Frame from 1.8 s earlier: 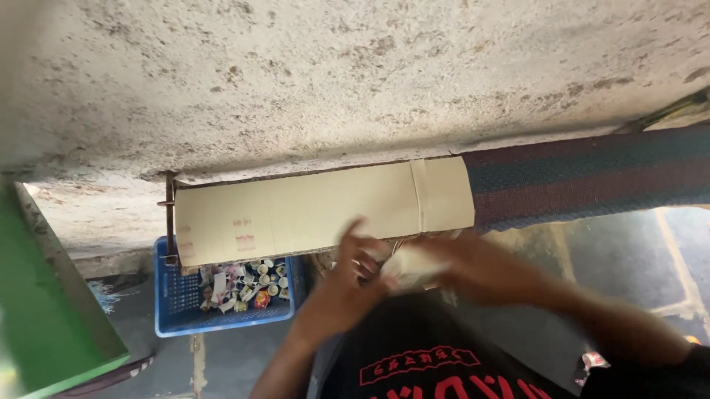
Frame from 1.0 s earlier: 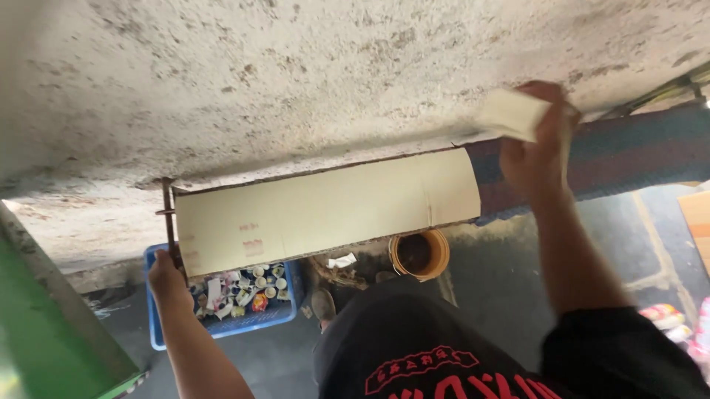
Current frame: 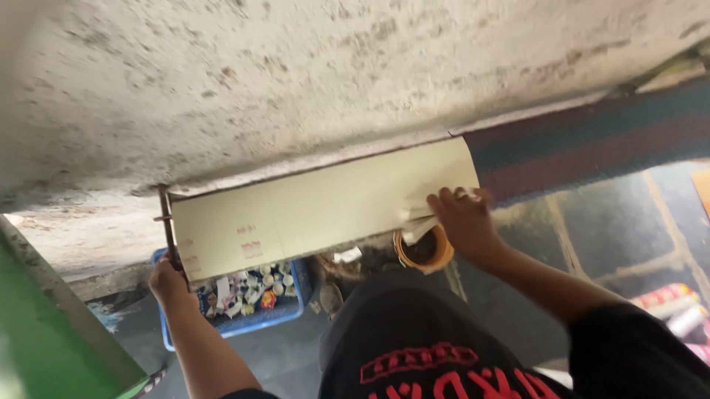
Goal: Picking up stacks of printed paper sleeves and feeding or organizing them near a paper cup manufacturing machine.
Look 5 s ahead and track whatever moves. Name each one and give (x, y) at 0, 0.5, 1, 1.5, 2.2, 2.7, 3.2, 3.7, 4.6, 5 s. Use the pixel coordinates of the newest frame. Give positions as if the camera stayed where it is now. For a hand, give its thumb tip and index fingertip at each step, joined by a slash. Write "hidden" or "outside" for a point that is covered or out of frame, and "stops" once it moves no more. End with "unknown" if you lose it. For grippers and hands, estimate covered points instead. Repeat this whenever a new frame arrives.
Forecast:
small stack of printed paper cup sleeves: (424, 219) (408, 168) (469, 126) (456, 202) (463, 204) (428, 125) (404, 162) (337, 132) (410, 216) (388, 230)
left hand: (166, 261)/(177, 247) (170, 265)/(176, 247) (171, 263)/(175, 246) (172, 264)/(178, 247) (178, 261)/(179, 250) (182, 259)/(176, 248) (174, 258)/(175, 244) stops
right hand: (456, 212)/(437, 192) (442, 184)/(407, 152) (461, 150)/(458, 121) (496, 185)/(485, 168) (496, 188)/(483, 170) (449, 148)/(429, 111) (425, 159)/(394, 134) (379, 154)/(340, 127) (444, 221)/(421, 199) (419, 232)/(391, 216)

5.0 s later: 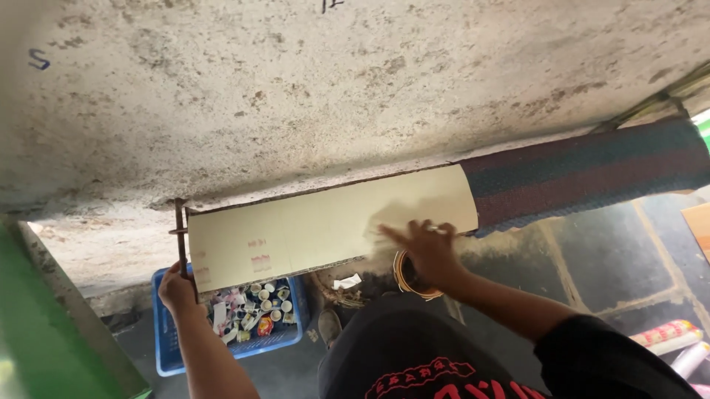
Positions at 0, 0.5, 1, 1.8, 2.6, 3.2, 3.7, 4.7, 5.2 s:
small stack of printed paper cup sleeves: (388, 243) (349, 241) (404, 191) (488, 214) (371, 192) (304, 254) (272, 265) (143, 274) (125, 218)
left hand: (178, 274)/(183, 259) (189, 269)/(184, 265) (193, 265)/(183, 264) (172, 275)/(181, 261) (181, 271)/(191, 259) (179, 276)/(190, 261) (187, 272)/(194, 259) (168, 274)/(185, 262) (174, 272)/(190, 262)
right hand: (418, 245)/(391, 229) (370, 242)/(344, 213) (436, 186)/(416, 170) (499, 220)/(495, 206) (397, 190)/(365, 163) (327, 251)/(297, 234) (306, 272)/(269, 244) (188, 265)/(139, 246) (169, 228)/(120, 210)

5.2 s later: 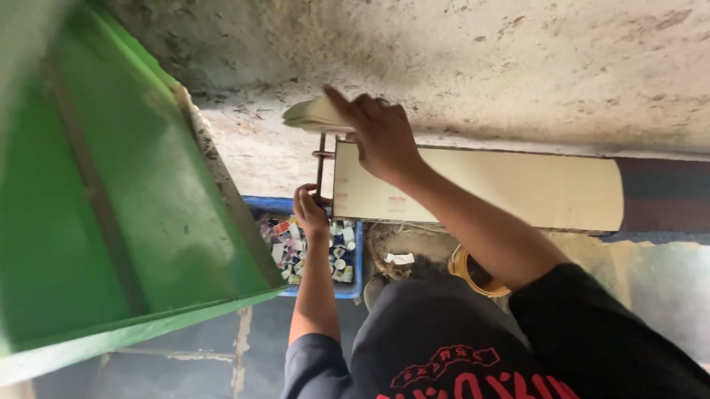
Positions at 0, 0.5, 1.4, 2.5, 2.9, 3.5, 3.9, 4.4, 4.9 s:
small stack of printed paper cup sleeves: (318, 116) (360, 204) (334, 90) (364, 237) (517, 225) (574, 207) (618, 200) (563, 144) (380, 220)
left hand: (301, 190)/(314, 185) (299, 185)/(311, 183) (298, 190)/(312, 188) (282, 170)/(286, 170) (375, 170)/(351, 144) (526, 177)/(509, 153) (564, 218)/(555, 185) (554, 229)/(533, 202) (371, 338)/(340, 332)
right hand: (349, 139)/(319, 107) (392, 196)/(356, 175) (365, 127)/(352, 75) (390, 229)/(357, 216) (546, 240)/(527, 210) (606, 226)/(593, 198) (655, 210)/(637, 183) (594, 161)/(568, 126) (397, 183)/(358, 174)

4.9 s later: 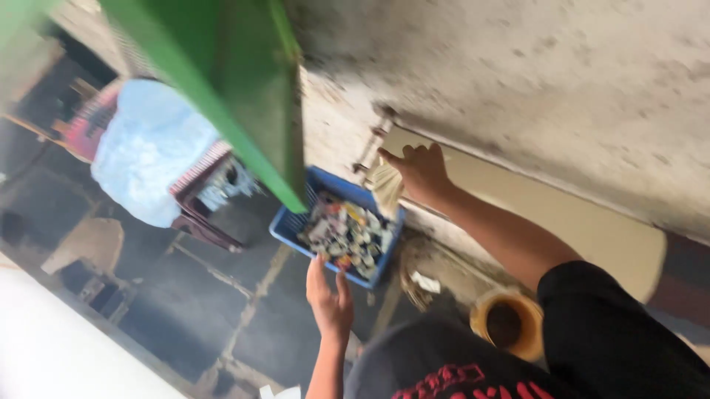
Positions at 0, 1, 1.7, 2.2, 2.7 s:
small stack of printed paper cup sleeves: (386, 186) (127, 322) (68, 356) outside outside
left hand: (342, 270)/(321, 254) (129, 330)/(145, 320) (76, 356)/(82, 349) outside outside
right hand: (410, 163)/(381, 143) (136, 330)/(118, 316) (33, 360)/(28, 384) outside outside

